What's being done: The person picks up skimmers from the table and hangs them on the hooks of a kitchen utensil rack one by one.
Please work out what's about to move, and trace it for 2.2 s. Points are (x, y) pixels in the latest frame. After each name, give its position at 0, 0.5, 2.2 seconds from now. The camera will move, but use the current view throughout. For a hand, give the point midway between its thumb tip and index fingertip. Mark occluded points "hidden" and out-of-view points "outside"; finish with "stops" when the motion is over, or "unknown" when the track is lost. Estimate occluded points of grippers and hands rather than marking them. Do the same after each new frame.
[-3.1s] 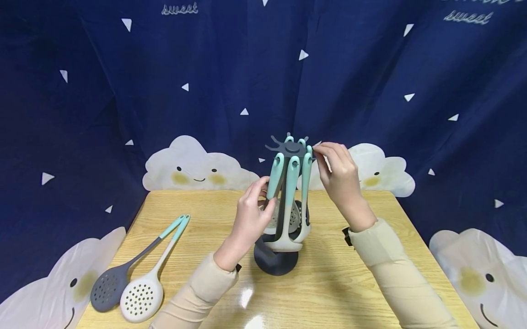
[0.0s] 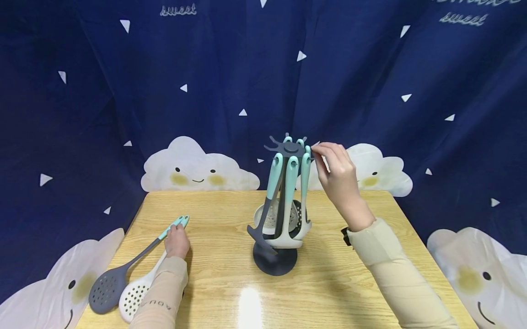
white skimmer with mint handle: (152, 274) (152, 275) (165, 261)
left hand: (185, 233) (182, 234) (198, 220)

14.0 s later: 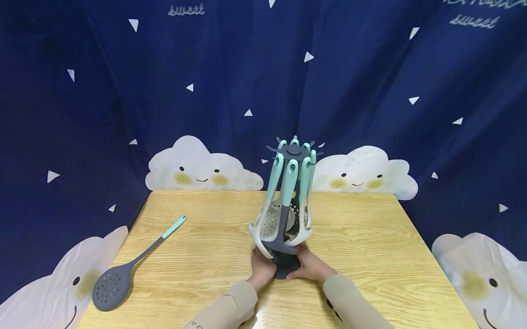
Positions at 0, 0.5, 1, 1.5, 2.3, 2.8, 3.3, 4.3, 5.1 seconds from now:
left hand: (272, 251) (272, 252) (272, 257) (273, 259) (262, 252) (220, 226) (197, 221) (174, 230) (174, 233)
right hand: (287, 261) (288, 262) (290, 262) (291, 262) (297, 264) (326, 216) (338, 167) (322, 149) (324, 149)

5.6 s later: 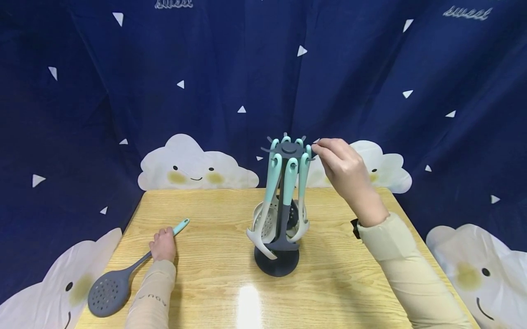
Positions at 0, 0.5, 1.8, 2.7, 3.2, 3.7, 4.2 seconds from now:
gray skimmer with mint handle: (132, 267) (142, 259) (214, 198) (239, 191) (246, 194) (251, 195) (257, 197)
left hand: (173, 233) (184, 227) (226, 177) (252, 171) (258, 174) (261, 175) (265, 176)

